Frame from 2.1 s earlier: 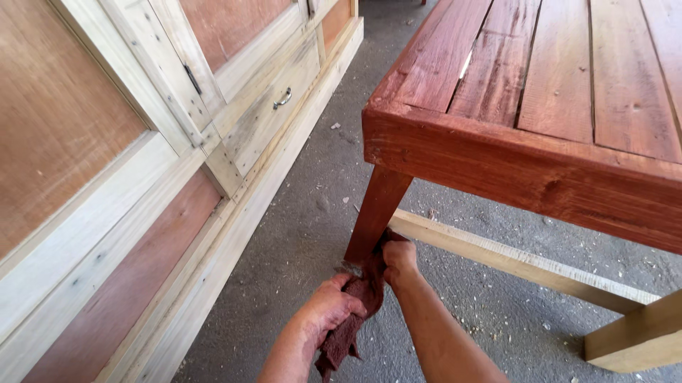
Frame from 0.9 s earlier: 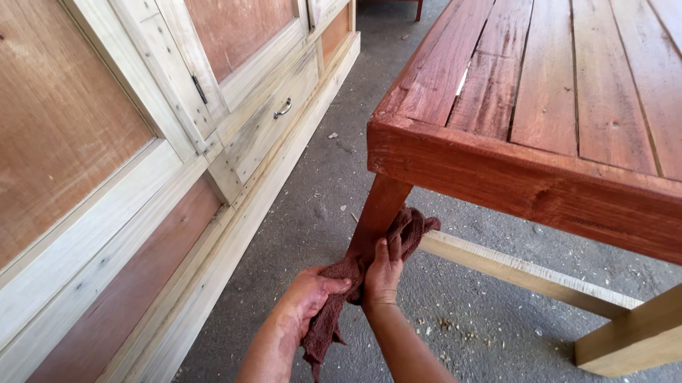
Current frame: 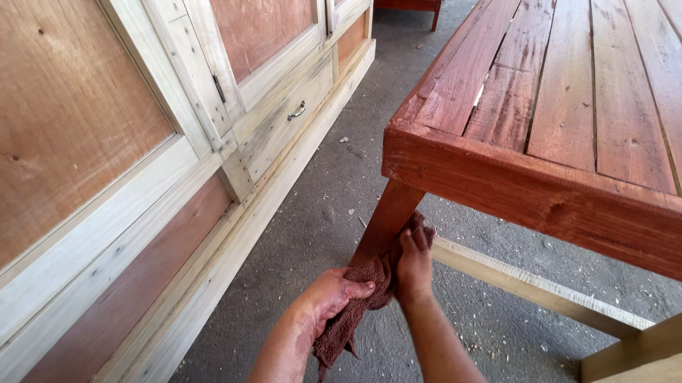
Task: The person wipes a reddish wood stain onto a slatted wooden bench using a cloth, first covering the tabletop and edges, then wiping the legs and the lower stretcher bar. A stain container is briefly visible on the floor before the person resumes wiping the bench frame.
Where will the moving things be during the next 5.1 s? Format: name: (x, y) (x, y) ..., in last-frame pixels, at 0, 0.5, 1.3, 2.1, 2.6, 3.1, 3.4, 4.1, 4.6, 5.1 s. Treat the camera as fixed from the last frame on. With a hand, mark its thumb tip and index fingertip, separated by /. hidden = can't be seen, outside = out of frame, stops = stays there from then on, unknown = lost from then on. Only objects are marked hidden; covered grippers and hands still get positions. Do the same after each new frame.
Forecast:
reddish-brown stained cloth: (375, 277) (399, 267) (395, 269) (412, 263) (406, 258) (426, 276) (428, 299) (514, 348) (464, 323) (511, 322)
left hand: (372, 286)/(377, 279) (404, 278)/(395, 266) (398, 282)/(393, 272) (411, 243)/(412, 235) (407, 267)/(403, 258) (428, 305)/(426, 296) (430, 311)/(430, 306) (520, 367)/(498, 365) (471, 339)/(465, 338) (482, 336)/(470, 323)
right hand: (405, 223)/(403, 201) (445, 173)/(414, 160) (436, 176)/(397, 173) unknown

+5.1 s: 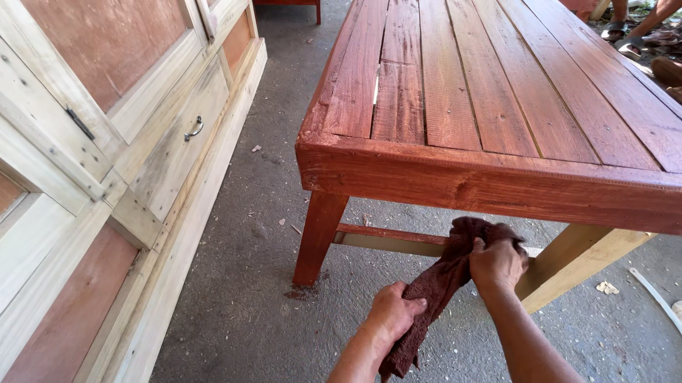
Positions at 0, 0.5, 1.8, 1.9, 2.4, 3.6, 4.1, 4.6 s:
reddish-brown stained cloth: (441, 281) (396, 294) (486, 283) (489, 285) (453, 294) (348, 302) (332, 315) (332, 309)
left hand: (422, 301)/(410, 293) (391, 324)/(389, 319) (445, 294)/(450, 297) (450, 295)/(457, 297) (436, 306)/(427, 306) (359, 300)/(356, 291) (320, 297)/(319, 291) (321, 287)/(320, 280)
right hand: (466, 228)/(489, 231) (395, 236)/(398, 213) (573, 257)/(572, 252) (567, 250)/(570, 242) (476, 248)/(501, 233) (337, 266)/(330, 252) (303, 274)/(293, 244) (310, 267)/(296, 241)

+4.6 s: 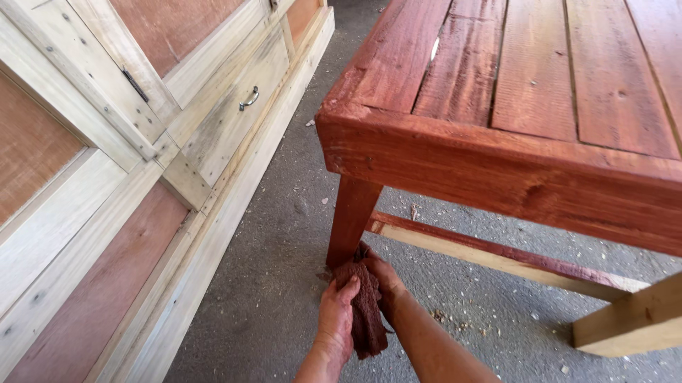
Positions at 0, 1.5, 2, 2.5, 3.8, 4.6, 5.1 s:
reddish-brown stained cloth: (364, 301) (380, 228) (344, 270) (364, 280) (418, 230) (461, 261) (410, 303)
left hand: (357, 275)/(358, 267) (365, 202)/(350, 155) (309, 256)/(291, 240) (339, 257)/(312, 249) (349, 213)/(340, 184) (398, 198)/(361, 170) (369, 275)/(352, 262)
right hand: (346, 253)/(336, 224) (402, 249)/(371, 248) (377, 262)/(364, 261) (376, 286)/(369, 274) (484, 268)/(461, 247) (467, 268)/(447, 250) (432, 305)/(413, 289)

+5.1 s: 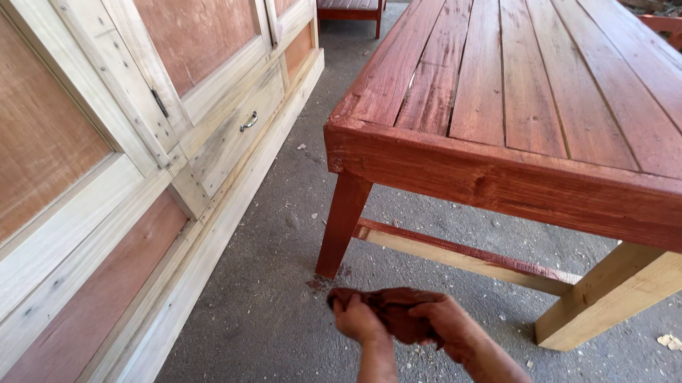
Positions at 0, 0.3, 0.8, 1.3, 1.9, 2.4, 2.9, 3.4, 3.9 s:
reddish-brown stained cloth: (392, 311) (416, 274) (476, 282) (420, 266) (421, 282) (457, 282) (537, 299) (424, 263) (583, 325)
left hand: (354, 285)/(338, 274) (381, 241)/(361, 233) (426, 246)/(400, 245) (373, 233)/(366, 229) (381, 232)/(363, 214) (404, 247)/(381, 229) (501, 257)/(443, 262) (392, 231)/(365, 224) (518, 245)/(510, 254)
right hand: (412, 310)/(394, 296) (432, 274)/(422, 270) (490, 285)/(483, 283) (426, 273)/(418, 266) (436, 290)/(431, 282) (482, 285)/(467, 272) (559, 302)/(550, 288) (437, 276)/(430, 266) (607, 335)/(595, 323)

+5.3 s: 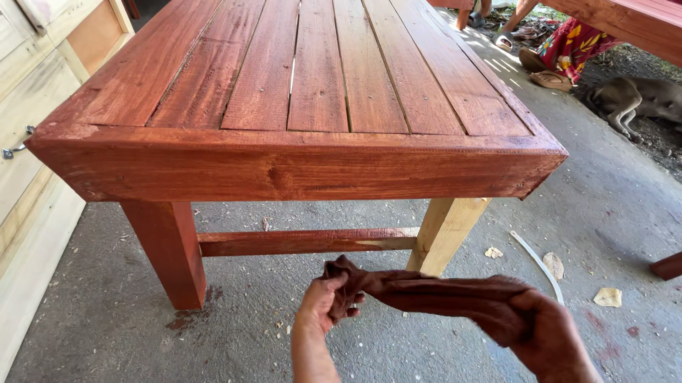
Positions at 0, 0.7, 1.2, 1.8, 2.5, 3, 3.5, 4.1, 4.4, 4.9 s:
reddish-brown stained cloth: (437, 295) (418, 328) (436, 343) (440, 350) (466, 329) (485, 318) (497, 312) (490, 325) (456, 338) (437, 328)
left hand: (348, 269)/(357, 272) (374, 252)/(379, 249) (402, 244)/(399, 236) (409, 254)/(406, 248) (423, 214)/(425, 205) (424, 200)/(427, 186) (446, 188)/(446, 175) (452, 204)/(440, 189) (426, 251)/(416, 241) (411, 245)/(411, 230)
right hand: (517, 296)/(489, 282) (439, 318)/(427, 334) (444, 331)/(436, 341) (449, 341)/(440, 353) (481, 319)/(460, 318) (505, 314)/(480, 306) (512, 314)/(488, 303) (496, 317)/(474, 314) (463, 343)/(454, 345) (451, 332)/(442, 337)

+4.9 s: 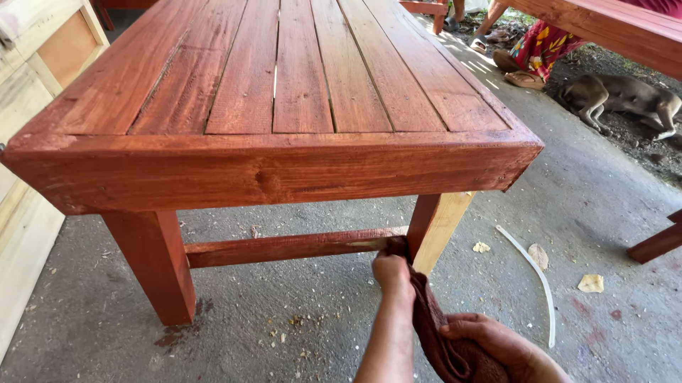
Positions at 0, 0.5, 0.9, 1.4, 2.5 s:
reddish-brown stained cloth: (429, 324) (369, 327) (419, 348) (390, 327) (440, 346)
left hand: (400, 244)/(399, 230) (303, 254)/(299, 247) (353, 245)/(350, 239) (311, 274)/(316, 259) (402, 250)/(395, 231)
right hand: (443, 327)/(435, 333) (378, 318)/(360, 315) (406, 326)/(392, 326) (410, 319)/(391, 315) (435, 333)/(419, 333)

